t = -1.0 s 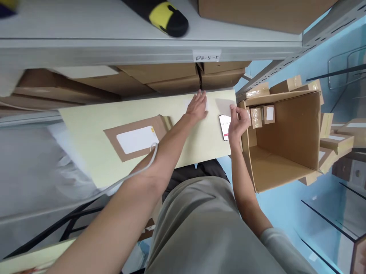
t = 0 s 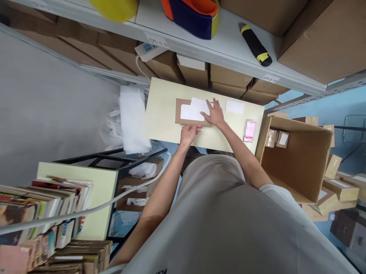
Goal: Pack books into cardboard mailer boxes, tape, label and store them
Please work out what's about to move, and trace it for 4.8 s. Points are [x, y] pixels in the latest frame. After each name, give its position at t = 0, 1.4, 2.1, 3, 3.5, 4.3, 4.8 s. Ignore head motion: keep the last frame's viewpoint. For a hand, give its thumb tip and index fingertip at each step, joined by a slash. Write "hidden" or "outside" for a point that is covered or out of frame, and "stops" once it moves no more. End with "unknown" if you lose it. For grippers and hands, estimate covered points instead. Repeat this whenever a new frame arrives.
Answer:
white shipping label: [200, 107] [224, 127] [210, 137] [162, 126] [165, 112] [175, 112] [198, 122]
left hand: [196, 125]/[201, 127] [206, 135]/[202, 135] [208, 149]/[206, 146] [167, 135]/[169, 135] [129, 104]/[128, 110] [155, 117]/[168, 121] [189, 130]/[187, 131]
right hand: [198, 110]/[207, 101] [232, 129]/[231, 125] [208, 139]/[210, 130] [156, 134]/[169, 134] [170, 115]/[177, 121] [179, 126]/[181, 127] [200, 141]/[200, 139]

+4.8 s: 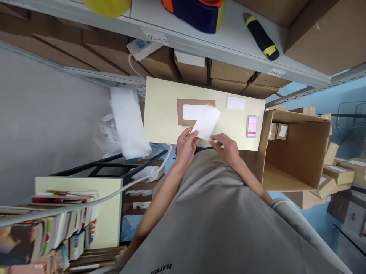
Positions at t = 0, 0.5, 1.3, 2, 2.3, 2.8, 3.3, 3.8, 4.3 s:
white shipping label: [206, 122] [218, 134] [208, 130] [208, 135] [211, 137] [212, 131] [211, 134] [211, 133] [205, 134]
left hand: [199, 131]/[195, 132] [212, 141]/[205, 140] [201, 136]/[196, 130] [213, 143]/[216, 139] [216, 142]/[218, 142] [201, 133]/[195, 133] [201, 137]/[196, 138] [200, 137]/[196, 137] [197, 130]/[193, 126]
right hand: [210, 141]/[208, 139] [231, 124]/[229, 127] [223, 138]/[224, 140] [218, 137]/[217, 139] [220, 139]/[220, 140] [231, 135]/[231, 137] [223, 134]/[222, 135] [221, 133]/[222, 135] [220, 143]/[218, 145]

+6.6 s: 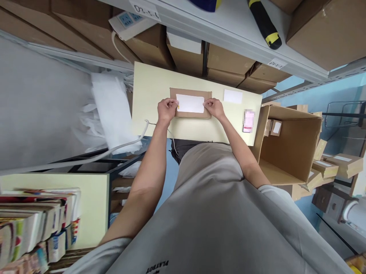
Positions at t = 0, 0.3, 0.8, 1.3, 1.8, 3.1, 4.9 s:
left hand: [177, 103]/[177, 104] [177, 103]/[176, 104] [177, 103]/[177, 105] [177, 103]/[176, 104] [184, 104]/[174, 100] [192, 116]/[186, 102] [183, 126]/[165, 104]
right hand: [203, 103]/[204, 106] [203, 103]/[204, 106] [204, 103]/[204, 106] [203, 104]/[204, 107] [203, 103]/[204, 100] [195, 110]/[198, 101] [204, 120]/[219, 113]

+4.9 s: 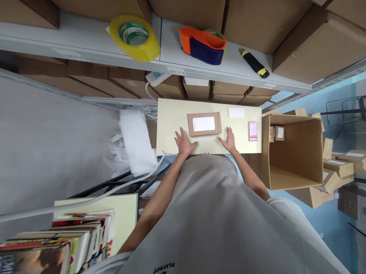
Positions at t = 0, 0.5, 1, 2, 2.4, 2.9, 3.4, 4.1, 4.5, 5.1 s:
small cardboard mailer box: [204, 124] [221, 132] [228, 143] [290, 177] [283, 157] [261, 153] [256, 148] [256, 148] hidden hidden
white shipping label: [204, 123] [220, 124] [245, 141] [289, 170] hidden hidden hidden hidden hidden hidden
left hand: [198, 141]/[183, 126] [209, 141]/[198, 132] [218, 147]/[214, 142] [275, 182]/[277, 173] [284, 167]/[285, 160] [269, 164]/[273, 163] [271, 165]/[275, 164] [265, 157]/[267, 155] [190, 210]/[194, 202] outside
right hand: [215, 134]/[226, 126] [239, 138]/[236, 132] [243, 141]/[237, 138] [297, 183]/[288, 181] [279, 170]/[275, 166] [264, 161]/[259, 160] unknown

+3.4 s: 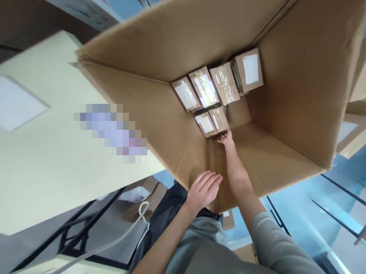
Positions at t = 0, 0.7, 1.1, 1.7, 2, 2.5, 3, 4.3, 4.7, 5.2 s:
left hand: [215, 183]/[226, 179] outside outside outside outside outside outside outside unknown

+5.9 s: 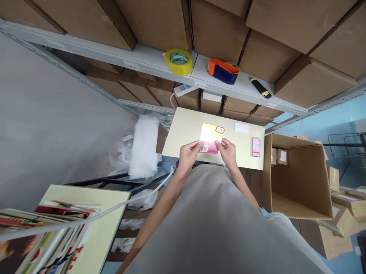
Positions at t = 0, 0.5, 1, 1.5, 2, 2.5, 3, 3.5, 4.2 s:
yellow and pink children's book: [211, 139] [214, 134] [215, 138] [216, 131] [216, 138] [212, 134] [215, 139] [215, 137] [204, 140]
left hand: [205, 142]/[205, 142] [210, 143]/[211, 139] [207, 142]/[207, 142] [212, 146]/[213, 142] [206, 144]/[206, 143] [210, 148]/[213, 146] [206, 143]/[207, 144] [208, 145]/[207, 139] [202, 145]/[201, 139]
right hand: [215, 140]/[214, 140] [210, 142]/[211, 136] [221, 138]/[219, 135] [213, 141]/[213, 138] [219, 142]/[218, 142] [210, 143]/[210, 141] [218, 140]/[216, 142] [218, 140]/[218, 139] [210, 146]/[208, 142]

